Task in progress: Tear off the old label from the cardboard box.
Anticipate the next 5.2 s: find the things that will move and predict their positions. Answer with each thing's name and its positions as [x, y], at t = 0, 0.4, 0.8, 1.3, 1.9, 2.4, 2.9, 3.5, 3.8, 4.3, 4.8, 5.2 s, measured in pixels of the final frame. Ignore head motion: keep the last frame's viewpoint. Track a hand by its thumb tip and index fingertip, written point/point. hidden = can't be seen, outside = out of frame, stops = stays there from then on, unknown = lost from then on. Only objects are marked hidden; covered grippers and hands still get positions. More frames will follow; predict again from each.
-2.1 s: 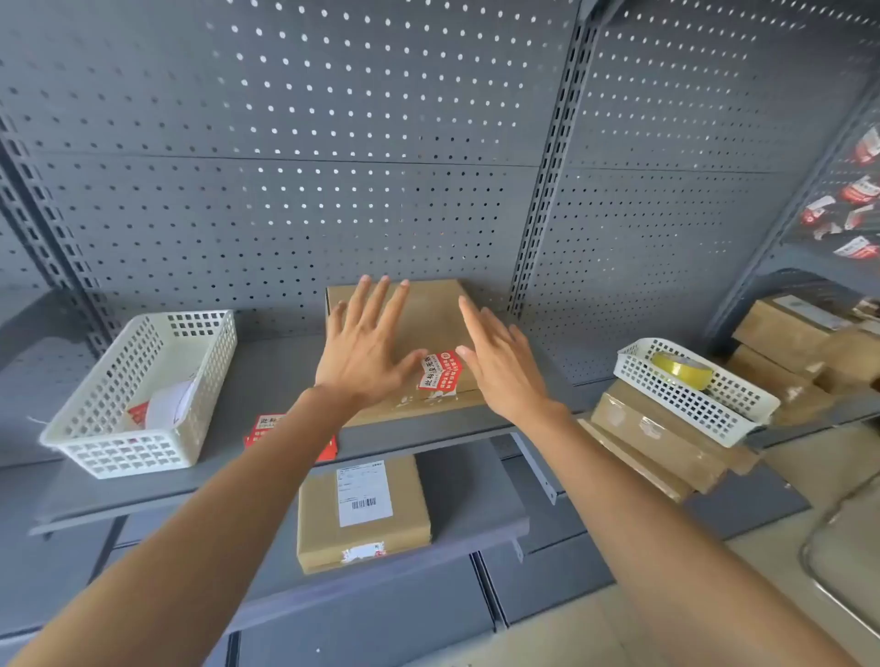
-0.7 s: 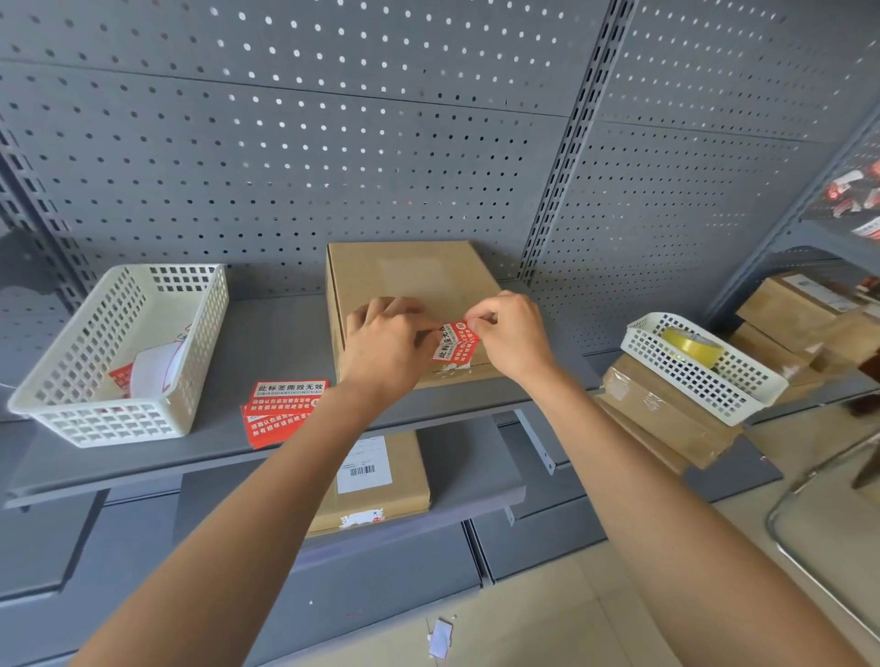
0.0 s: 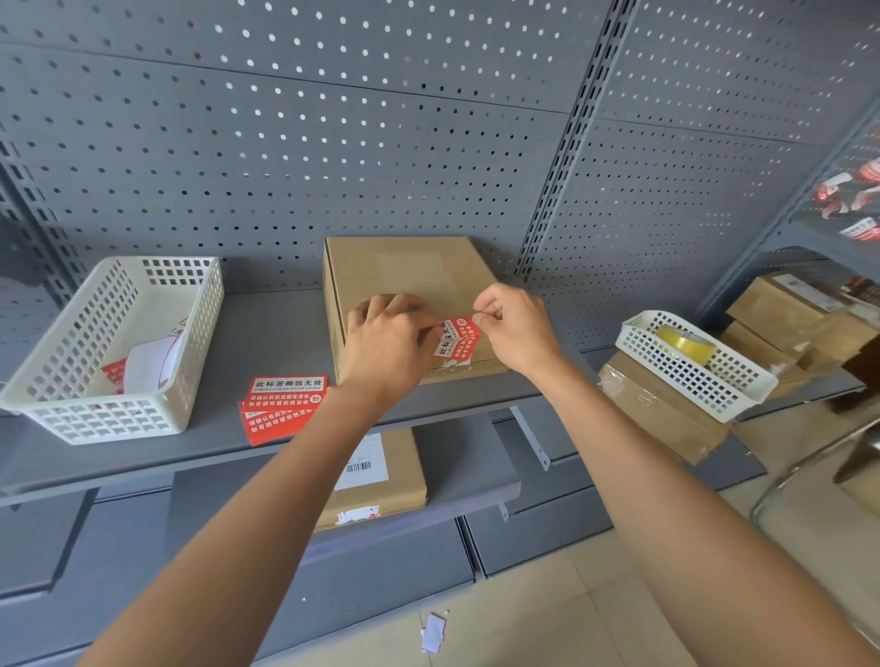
right hand: [478, 316]/[474, 316] [486, 313]/[477, 314] [495, 305]/[472, 299] [479, 306]/[474, 310] [466, 316]/[470, 319] [490, 317]/[477, 319] [503, 311]/[486, 323] [465, 317]/[470, 315] [453, 326]/[448, 330] [466, 322]/[457, 329] [468, 319]/[459, 327] [468, 327]/[467, 308]

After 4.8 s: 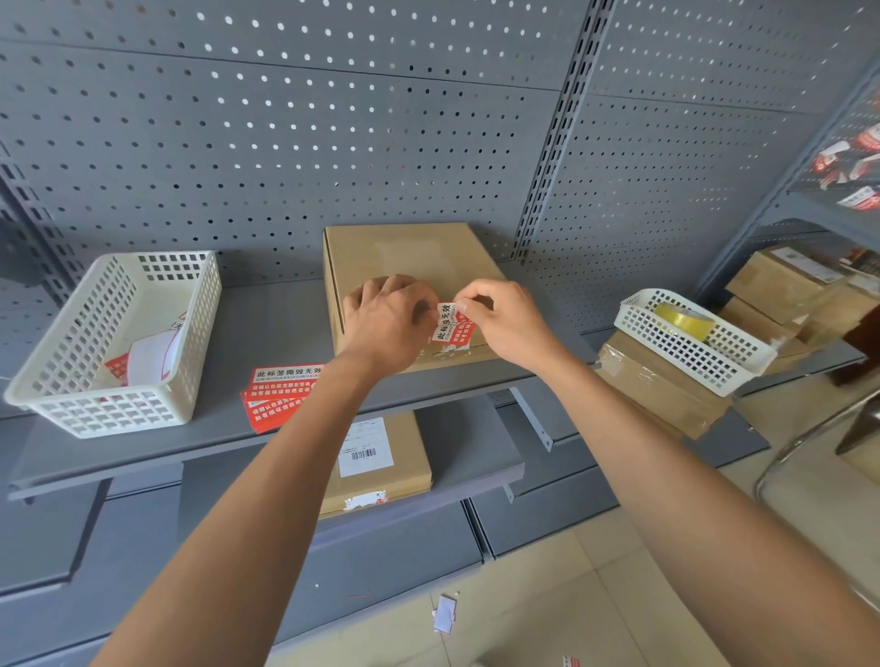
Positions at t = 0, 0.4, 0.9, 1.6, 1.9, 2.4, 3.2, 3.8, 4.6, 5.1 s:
left hand: [431, 310]/[438, 314] [429, 308]/[438, 310] [449, 305]/[443, 300] [448, 297]/[445, 306] [449, 297]/[445, 306] [448, 299]/[446, 307] [446, 297]/[443, 304] [448, 300]/[446, 309] [448, 298]/[444, 307] [452, 295]/[450, 298]
right hand: [464, 301]/[456, 310] [465, 309]/[463, 291] [466, 308]/[466, 306] [467, 315]/[471, 322] [468, 313]/[473, 323] [466, 314]/[472, 324] [477, 332]/[485, 312] [465, 337]/[465, 337] [468, 330]/[463, 332] [470, 311]/[465, 315]

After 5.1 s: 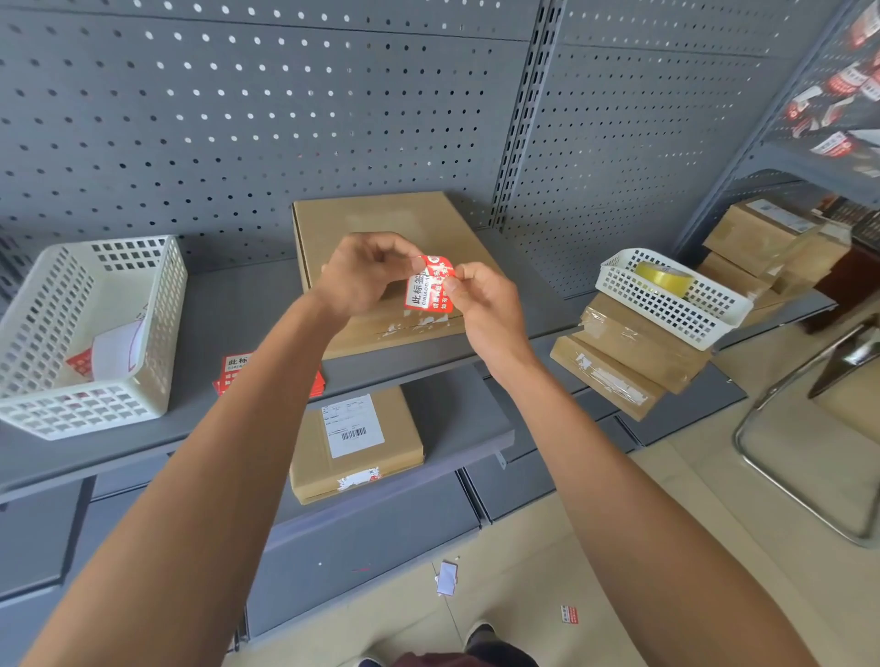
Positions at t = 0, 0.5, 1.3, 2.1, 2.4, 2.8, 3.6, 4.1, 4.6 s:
torn red and white old label: [430, 286] [435, 280] [426, 247] [419, 221] [432, 212] [444, 199] [442, 183] [442, 178] [428, 173]
left hand: [428, 265]/[427, 268] [423, 263]/[421, 269] [409, 245]/[392, 237] [407, 228]/[408, 213] [422, 202]/[418, 204] [422, 183]/[422, 191] [421, 181]/[431, 178] [433, 170]/[434, 187] [425, 180]/[414, 198]
right hand: [449, 280]/[444, 285] [452, 275]/[454, 260] [442, 248]/[454, 224] [440, 216]/[430, 199] [453, 200]/[445, 207] [463, 179]/[456, 194] [457, 178]/[451, 167] [457, 166]/[449, 160] [430, 182]/[423, 175]

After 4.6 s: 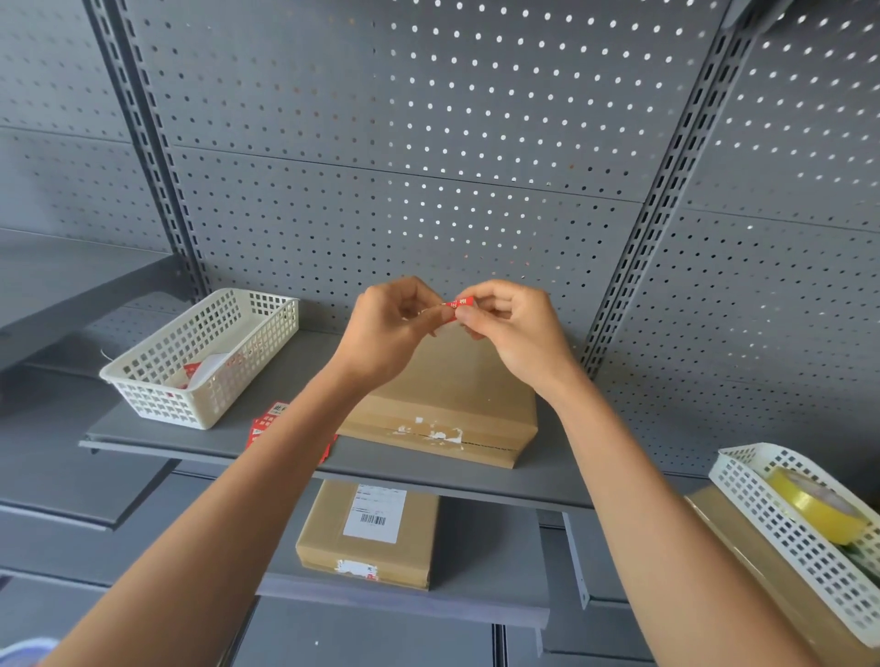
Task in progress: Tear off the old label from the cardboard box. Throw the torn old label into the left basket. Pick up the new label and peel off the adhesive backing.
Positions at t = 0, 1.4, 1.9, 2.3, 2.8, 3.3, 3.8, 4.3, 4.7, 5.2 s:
torn red and white old label: [461, 303] [260, 278] [175, 312] [190, 339] hidden hidden hidden hidden hidden hidden
red and white new label: [270, 417] [270, 417] [270, 417] [270, 417] [270, 417] [270, 417] [296, 430] [288, 424] [288, 425] [278, 410]
left hand: [454, 308]/[441, 320] [252, 280]/[243, 272] [150, 312]/[157, 320] [174, 338]/[167, 343] [191, 332]/[190, 334] [247, 347]/[256, 347] [270, 425]/[281, 426] [270, 431]/[274, 430] [275, 434]/[279, 428] [262, 404]/[271, 404]
right hand: [461, 310]/[456, 303] [279, 271]/[276, 259] [187, 302]/[182, 295] [205, 329]/[199, 321] [233, 333]/[218, 319] [276, 364]/[273, 356] [299, 430]/[294, 420] [301, 431]/[306, 421] [299, 425]/[312, 434] [300, 408]/[313, 402]

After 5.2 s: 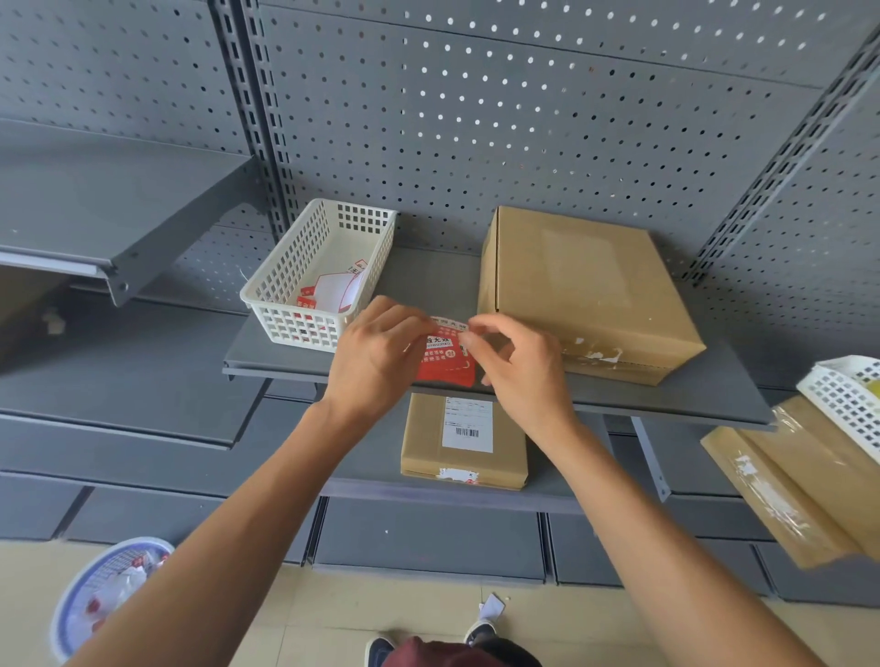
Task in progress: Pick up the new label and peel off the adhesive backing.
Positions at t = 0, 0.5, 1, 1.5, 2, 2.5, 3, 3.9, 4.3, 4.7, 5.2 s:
red and white new label: [447, 334] [497, 272] [558, 260] [599, 243] [605, 240] [650, 225] [639, 256] [646, 213] [617, 190] [580, 167] [532, 150]
white backing paper with red edge: hidden hidden hidden hidden hidden hidden hidden hidden [676, 196] [687, 186] [734, 187]
left hand: [420, 328]/[425, 327] [475, 303]/[479, 274] [516, 261]/[520, 277] [557, 249]/[567, 269] [563, 236]/[552, 223] [643, 246]/[651, 250] [644, 234]/[655, 231] [652, 210]/[658, 228] [586, 195]/[602, 204] [527, 173]/[551, 177] [513, 160]/[527, 161]
right hand: [467, 331]/[471, 324] [524, 304]/[510, 305] [597, 292]/[583, 288] [654, 298]/[641, 288] [668, 279]/[656, 280] [667, 258]/[648, 263] [670, 242]/[659, 247] [663, 232]/[656, 234] [690, 234]/[687, 231] [715, 229]/[710, 225] [732, 227]/[732, 220]

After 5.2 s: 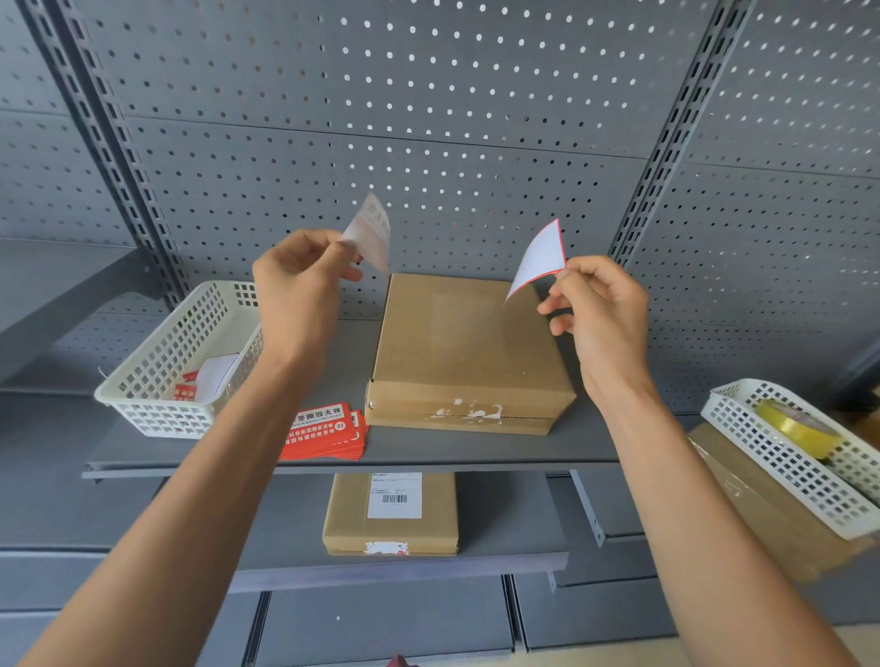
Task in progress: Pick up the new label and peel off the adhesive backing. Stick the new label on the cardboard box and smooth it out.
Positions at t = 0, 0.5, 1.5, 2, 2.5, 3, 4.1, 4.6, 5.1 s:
red and white new label: [369, 234] [368, 228] [28, 264] [27, 298] [130, 293] [289, 299] [490, 342] [471, 400] [471, 415]
white backing paper with red edge: [540, 257] [517, 252] [220, 336] [215, 375] [192, 374] [169, 372] stops
left hand: [346, 246]/[354, 247] [339, 243]/[344, 246] [2, 295]/[6, 295] outside/[9, 327] [126, 322]/[134, 336] [299, 326]/[308, 328] [448, 323]/[450, 333] [434, 385]/[436, 386] [433, 403]/[433, 406]
right hand: [561, 287]/[557, 282] [542, 275]/[537, 271] [213, 313]/[202, 320] [237, 356]/[234, 365] [213, 307]/[218, 327] [328, 313]/[326, 328] [531, 350]/[524, 353] [506, 408]/[505, 413] [504, 424]/[506, 430]

